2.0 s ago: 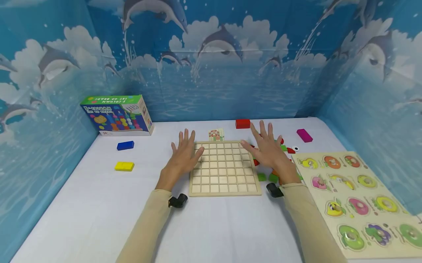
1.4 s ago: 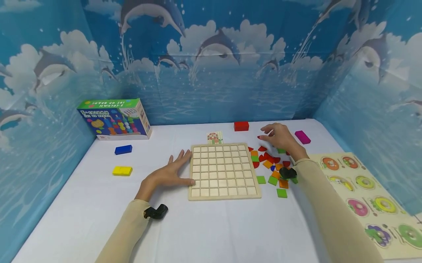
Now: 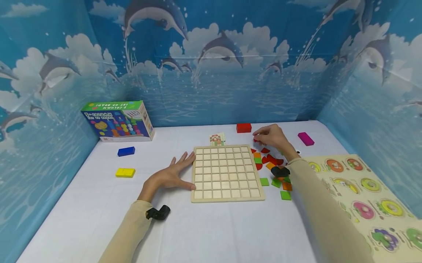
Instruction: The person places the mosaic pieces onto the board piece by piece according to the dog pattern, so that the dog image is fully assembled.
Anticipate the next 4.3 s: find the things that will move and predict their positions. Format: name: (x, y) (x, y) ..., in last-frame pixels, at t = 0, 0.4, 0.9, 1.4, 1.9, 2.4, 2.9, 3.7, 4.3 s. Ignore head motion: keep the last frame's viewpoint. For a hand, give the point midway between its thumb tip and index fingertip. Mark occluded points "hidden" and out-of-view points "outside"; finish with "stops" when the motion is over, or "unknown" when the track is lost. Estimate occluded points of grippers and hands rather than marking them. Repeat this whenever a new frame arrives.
red quarter-circle tile: (255, 140) (230, 146) (208, 152) stops
right hand: (260, 136) (237, 143) (216, 148) (213, 147) (212, 147) (228, 143) (265, 146) (265, 157) (265, 155)

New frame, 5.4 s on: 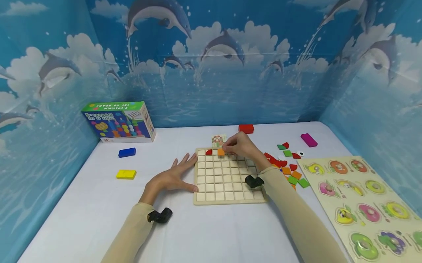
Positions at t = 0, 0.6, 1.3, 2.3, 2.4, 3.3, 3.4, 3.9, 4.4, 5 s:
red quarter-circle tile: (267, 155) (267, 155) (267, 155) hidden hidden (264, 155) (265, 151) (254, 156) (234, 154) (224, 152)
right hand: (230, 150) (225, 148) (225, 151) (269, 154) (270, 155) (271, 156) (271, 155) (260, 157) (241, 153) (231, 149)

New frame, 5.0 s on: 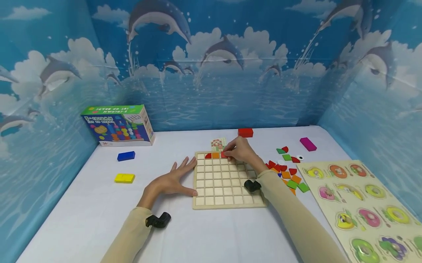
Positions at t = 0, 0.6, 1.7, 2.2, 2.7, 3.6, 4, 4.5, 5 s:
red quarter-circle tile: (268, 166) (268, 166) (268, 166) (267, 165) (267, 165) (269, 167) (269, 165) (238, 161) (206, 162)
right hand: (230, 153) (230, 153) (271, 160) (273, 164) (273, 164) (274, 167) (274, 164) (245, 158) (212, 157)

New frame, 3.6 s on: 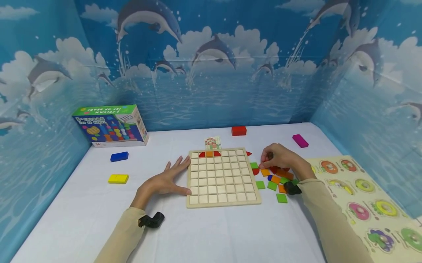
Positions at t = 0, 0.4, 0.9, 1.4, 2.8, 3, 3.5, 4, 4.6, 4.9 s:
red quarter-circle tile: (262, 165) (262, 163) (231, 160) (200, 161) (195, 161) stops
right hand: (267, 165) (267, 163) (237, 157) (205, 157) (202, 156) (213, 155) (249, 153) (277, 159) stops

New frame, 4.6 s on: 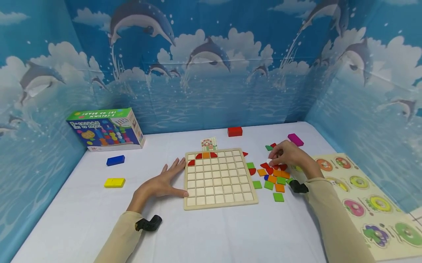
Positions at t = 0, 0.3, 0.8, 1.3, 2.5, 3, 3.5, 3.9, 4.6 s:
round white eye tile: (269, 161) (268, 160) (259, 159) (243, 160) (201, 160) stops
right hand: (275, 162) (274, 161) (265, 161) (250, 162) (205, 157) (203, 156) (205, 156) (231, 153) (265, 156)

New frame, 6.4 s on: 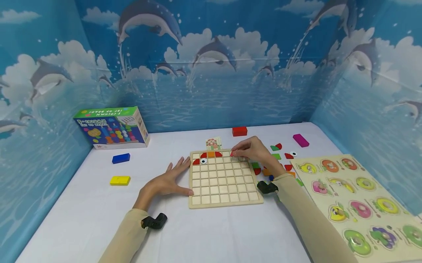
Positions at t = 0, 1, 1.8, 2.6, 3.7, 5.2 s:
red triangle tile: (232, 155) (212, 160) stops
right hand: (240, 152) (217, 159) (218, 159) (237, 154) (301, 155) (298, 148)

